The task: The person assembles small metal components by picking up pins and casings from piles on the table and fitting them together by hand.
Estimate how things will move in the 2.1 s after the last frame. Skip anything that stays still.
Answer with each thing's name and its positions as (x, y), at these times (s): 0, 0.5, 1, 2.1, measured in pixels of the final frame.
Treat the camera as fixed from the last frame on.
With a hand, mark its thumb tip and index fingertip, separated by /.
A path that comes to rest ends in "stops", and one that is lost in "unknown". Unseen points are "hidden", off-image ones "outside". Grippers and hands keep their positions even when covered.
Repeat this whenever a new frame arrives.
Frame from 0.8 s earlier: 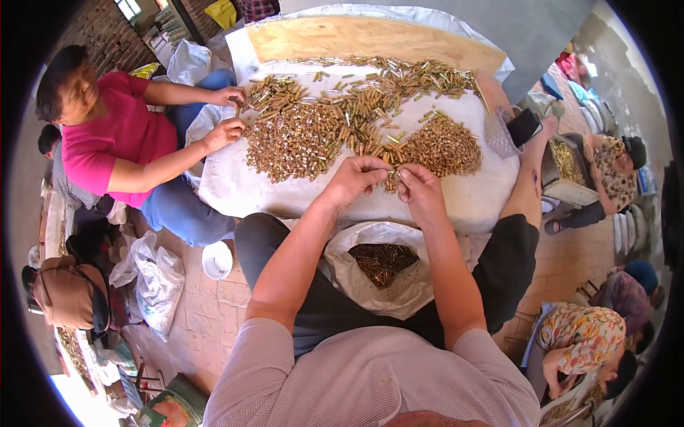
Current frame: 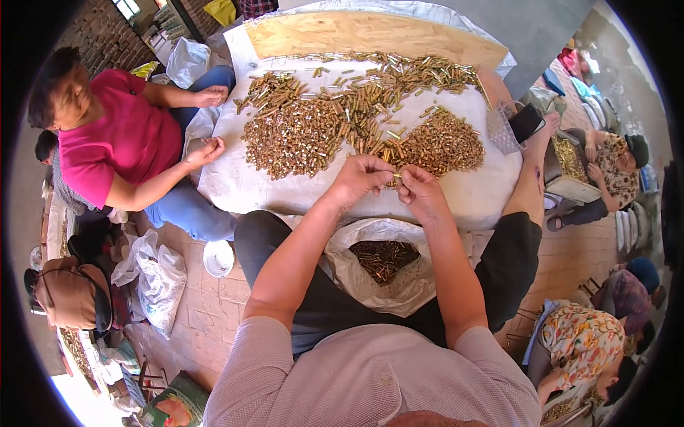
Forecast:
small brass casing: hidden hidden (369, 165) (383, 171)
left hand: (390, 176)/(393, 173) (394, 171)/(395, 172) (373, 172)/(366, 167) (378, 163)/(377, 163)
right hand: (406, 171)/(402, 171) (412, 175)/(409, 176) (397, 190)/(400, 187) (400, 182)/(399, 179)

